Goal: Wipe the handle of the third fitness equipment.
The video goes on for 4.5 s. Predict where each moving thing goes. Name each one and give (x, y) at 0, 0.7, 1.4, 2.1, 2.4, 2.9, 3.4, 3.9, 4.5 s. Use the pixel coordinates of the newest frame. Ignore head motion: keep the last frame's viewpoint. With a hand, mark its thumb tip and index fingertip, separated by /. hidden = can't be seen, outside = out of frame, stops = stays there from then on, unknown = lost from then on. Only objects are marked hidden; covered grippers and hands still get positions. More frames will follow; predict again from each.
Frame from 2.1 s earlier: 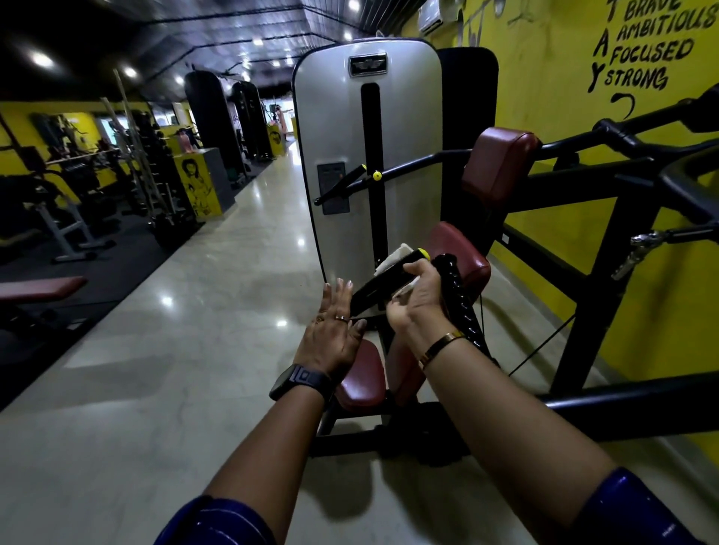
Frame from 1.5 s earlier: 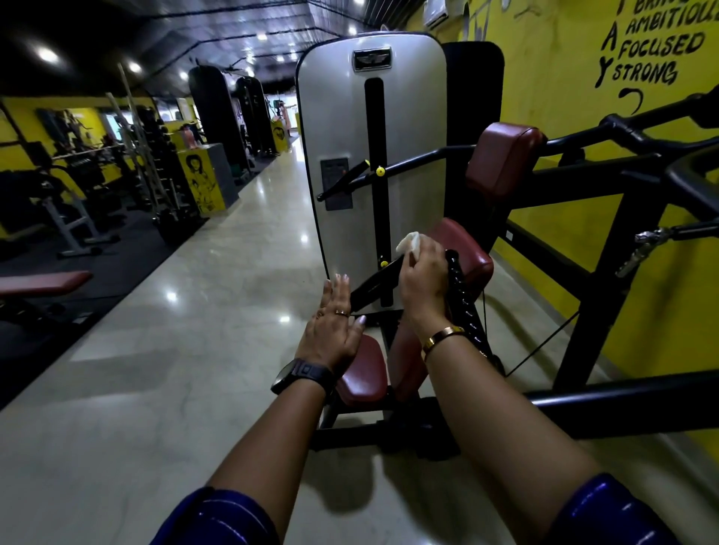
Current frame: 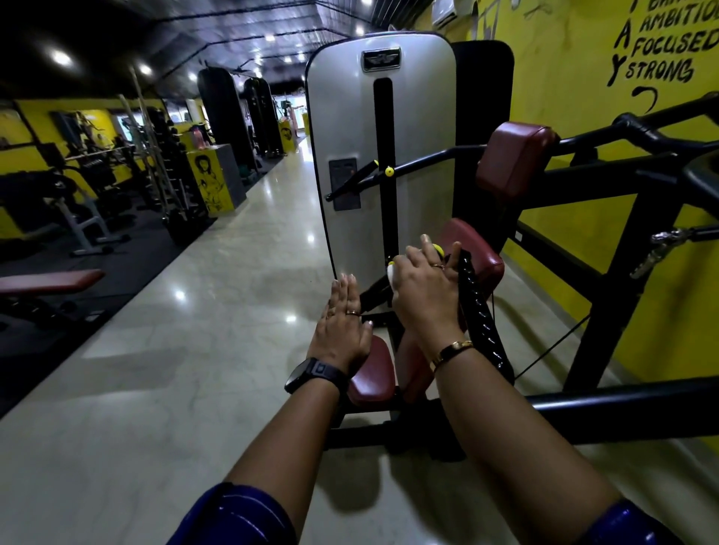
white cleaning wipe: (391, 273) (383, 275) (401, 266) (401, 266) (433, 248) (449, 239) (426, 245) (387, 309) (433, 242)
right hand: (400, 270)/(400, 271) (398, 273)/(394, 263) (363, 295)/(373, 291) (373, 298)/(368, 290) (392, 276)/(395, 271) (405, 268)/(410, 253) (425, 247)/(416, 250) (391, 296)/(372, 280) (422, 255)/(418, 249)

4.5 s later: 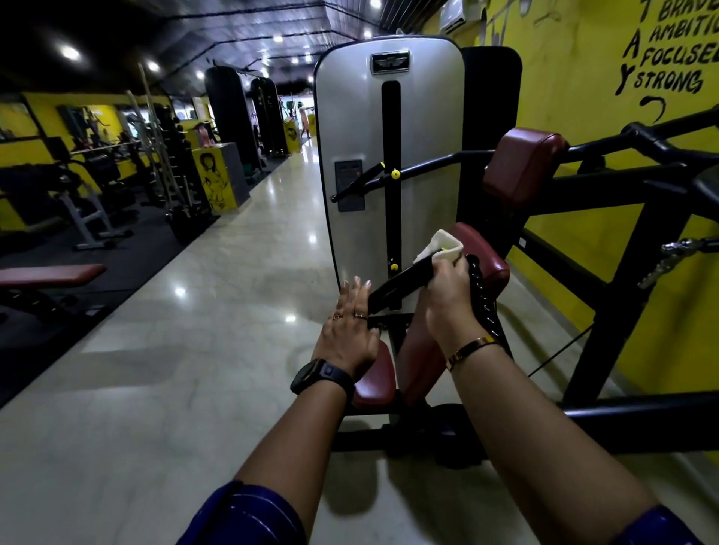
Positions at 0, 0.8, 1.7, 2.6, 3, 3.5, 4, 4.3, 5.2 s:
white cleaning wipe: (442, 246) hidden (389, 281) (376, 306) (411, 258) (433, 249) hidden hidden (402, 272)
left hand: (374, 325)/(364, 277) (361, 312)/(354, 273) (376, 314)/(354, 274) (373, 319)/(357, 277) (374, 322)/(358, 277) (375, 318)/(360, 276) (372, 319)/(359, 279) (371, 321)/(357, 277) (377, 317)/(352, 273)
right hand: (431, 258)/(427, 252) (391, 316)/(393, 299) (390, 288)/(397, 280) (376, 285)/(351, 309) (415, 255)/(404, 263) (415, 259)/(413, 262) (368, 290)/(381, 269) (382, 302)/(384, 267) (401, 278)/(411, 262)

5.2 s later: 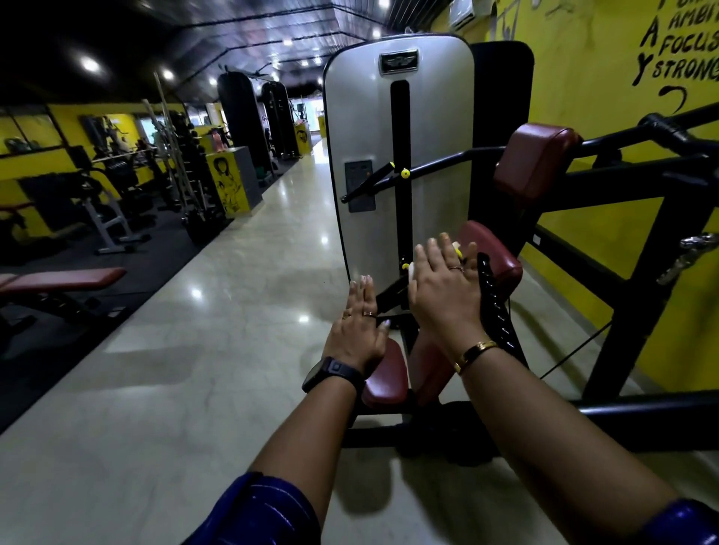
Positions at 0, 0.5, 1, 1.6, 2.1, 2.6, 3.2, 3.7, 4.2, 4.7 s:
white cleaning wipe: (411, 271) (399, 278) hidden hidden hidden (402, 276) (429, 255) (414, 302) (433, 286) (439, 243)
left hand: (387, 316)/(362, 273) (385, 318)/(360, 274) (382, 317)/(364, 276) (384, 313)/(372, 278) (377, 314)/(372, 280) (377, 313)/(370, 274) (381, 311)/(366, 277) (378, 318)/(364, 277) (378, 320)/(369, 274) (376, 317)/(364, 301)
right hand: (410, 278)/(420, 262) (401, 282)/(411, 263) (385, 295)/(388, 294) (393, 293)/(389, 265) (387, 306)/(383, 291) (407, 289)/(413, 270) (440, 244)/(443, 235) (418, 295)/(406, 295) (430, 265)/(422, 269) (435, 264)/(450, 234)

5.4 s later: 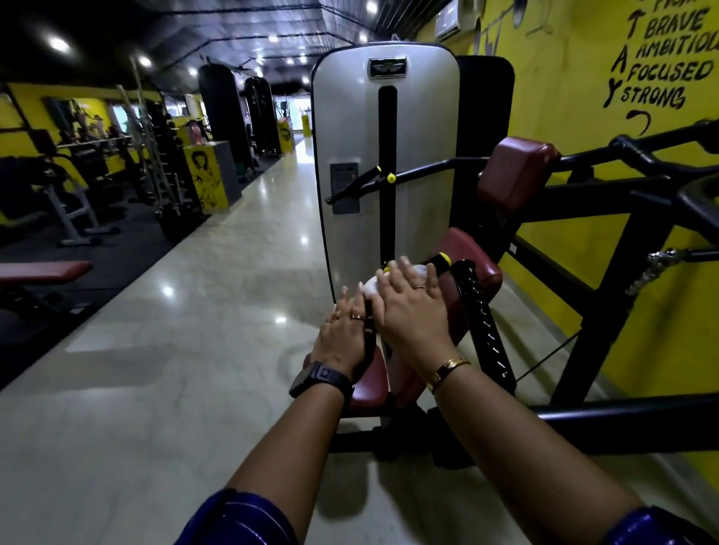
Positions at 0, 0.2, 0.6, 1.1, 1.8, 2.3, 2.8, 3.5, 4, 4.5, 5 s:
white cleaning wipe: (375, 284) (386, 275) (426, 263) (433, 247) (382, 291) (444, 244) (436, 245) (397, 268) (384, 277) (366, 292) (401, 274)
right hand: (376, 297)/(384, 283) (387, 293)/(395, 267) (384, 280)/(395, 291) (433, 261)/(448, 246) (388, 274)/(376, 287) (448, 251)/(438, 250) (440, 257)/(441, 250) (401, 283)/(414, 275) (396, 291)/(399, 289) (366, 301)/(371, 268) (396, 280)/(415, 258)

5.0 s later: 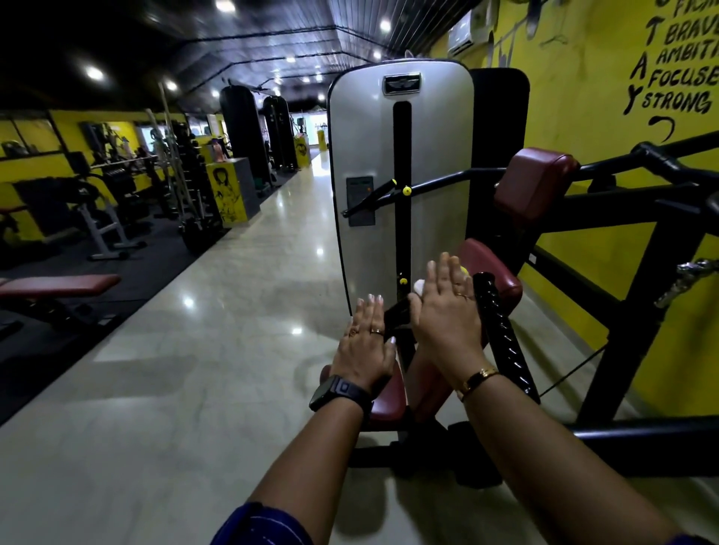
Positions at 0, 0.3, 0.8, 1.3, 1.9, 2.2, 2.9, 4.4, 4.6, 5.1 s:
white cleaning wipe: (419, 288) (406, 290) (514, 272) (546, 287) (483, 288) (475, 285) (478, 293) (483, 301) (485, 297) (495, 305)
left hand: (390, 337)/(375, 295) (392, 337)/(377, 293) (395, 326)/(384, 285) (438, 313)/(439, 270) (447, 298)/(454, 267) (451, 301)/(451, 266) (446, 311)/(448, 273) (445, 303)/(447, 273) stops
right hand: (414, 294)/(433, 271) (430, 309)/(432, 297) (537, 266)/(503, 267) (564, 278)/(547, 277) (480, 314)/(475, 281) (463, 314)/(480, 274) (476, 323)/(477, 283) (478, 317)/(487, 275) (476, 335)/(467, 294) (494, 351)/(477, 294)

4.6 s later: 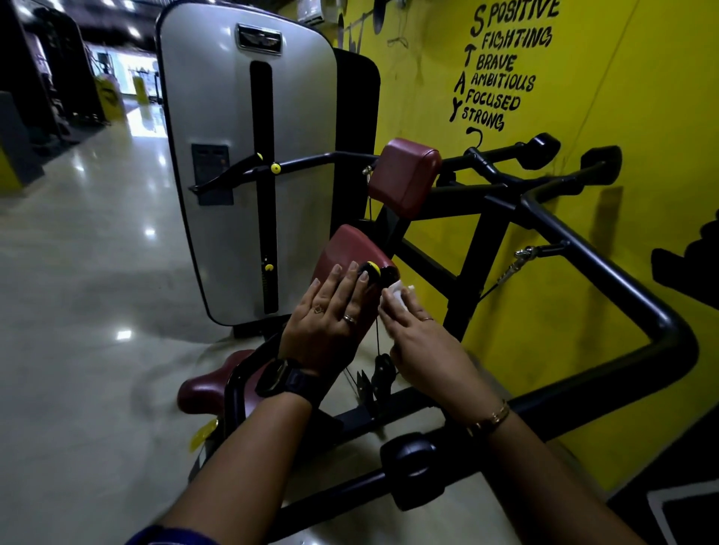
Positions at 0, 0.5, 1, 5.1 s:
white cleaning wipe: (397, 294) (406, 302) (407, 305) hidden
right hand: (390, 336)/(377, 292) (407, 350)/(389, 292) (412, 355)/(400, 295) (372, 284)/(373, 275)

